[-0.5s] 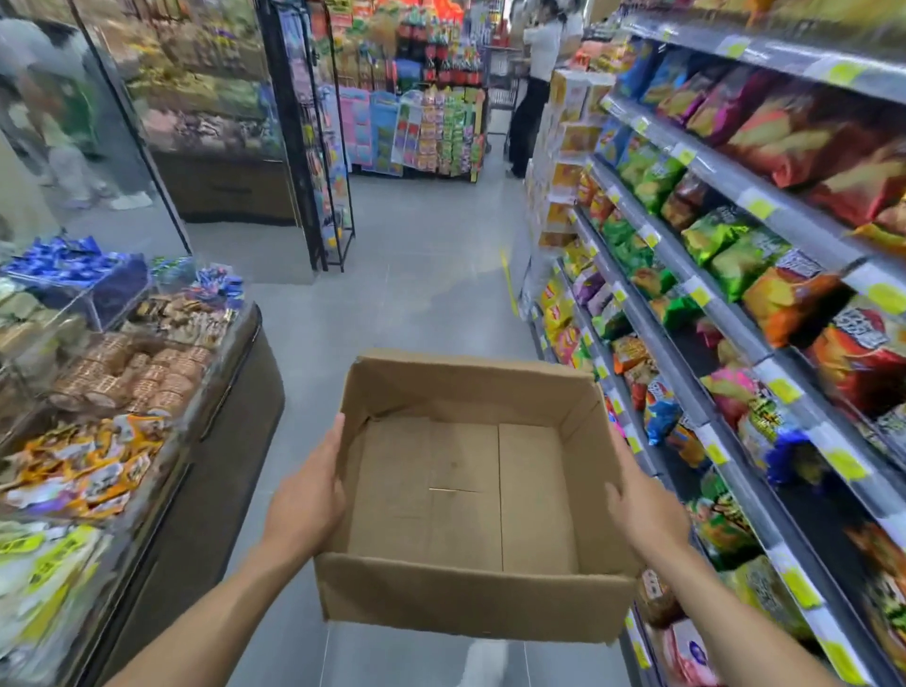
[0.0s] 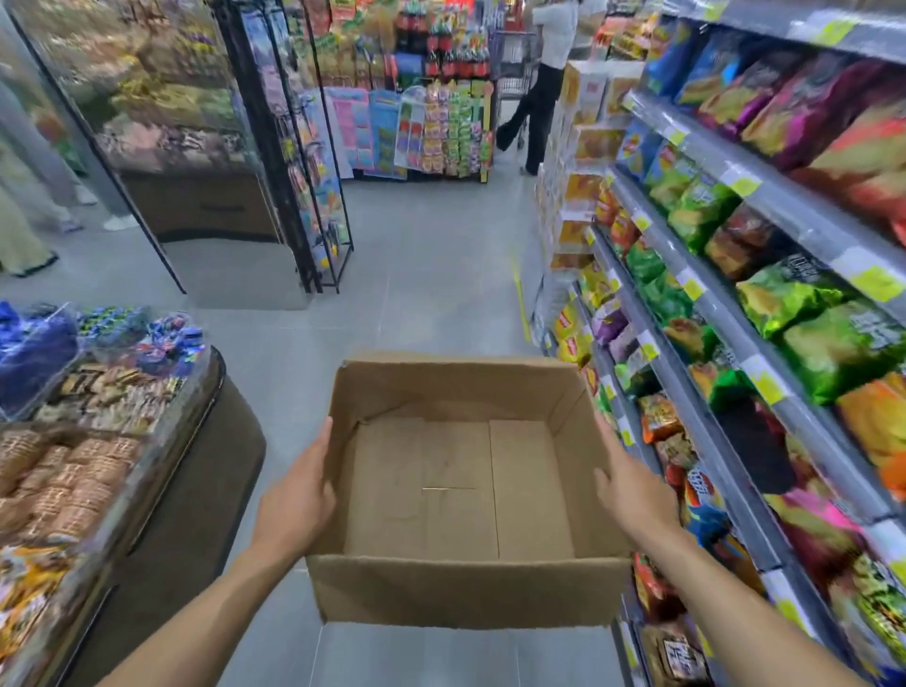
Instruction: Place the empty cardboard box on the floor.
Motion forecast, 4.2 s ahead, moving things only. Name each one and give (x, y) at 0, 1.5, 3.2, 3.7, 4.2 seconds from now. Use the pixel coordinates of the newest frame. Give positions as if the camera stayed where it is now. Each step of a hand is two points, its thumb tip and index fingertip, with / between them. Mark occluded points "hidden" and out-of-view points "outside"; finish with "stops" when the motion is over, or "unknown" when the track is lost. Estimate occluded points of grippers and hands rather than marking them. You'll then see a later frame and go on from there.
empty brown cardboard box: (467, 492) (471, 202) hidden (502, 311) (501, 317)
left hand: (318, 481)/(329, 412) (414, 196)/(420, 175) unknown
right hand: (601, 469)/(604, 404) (527, 207)/(534, 180) unknown

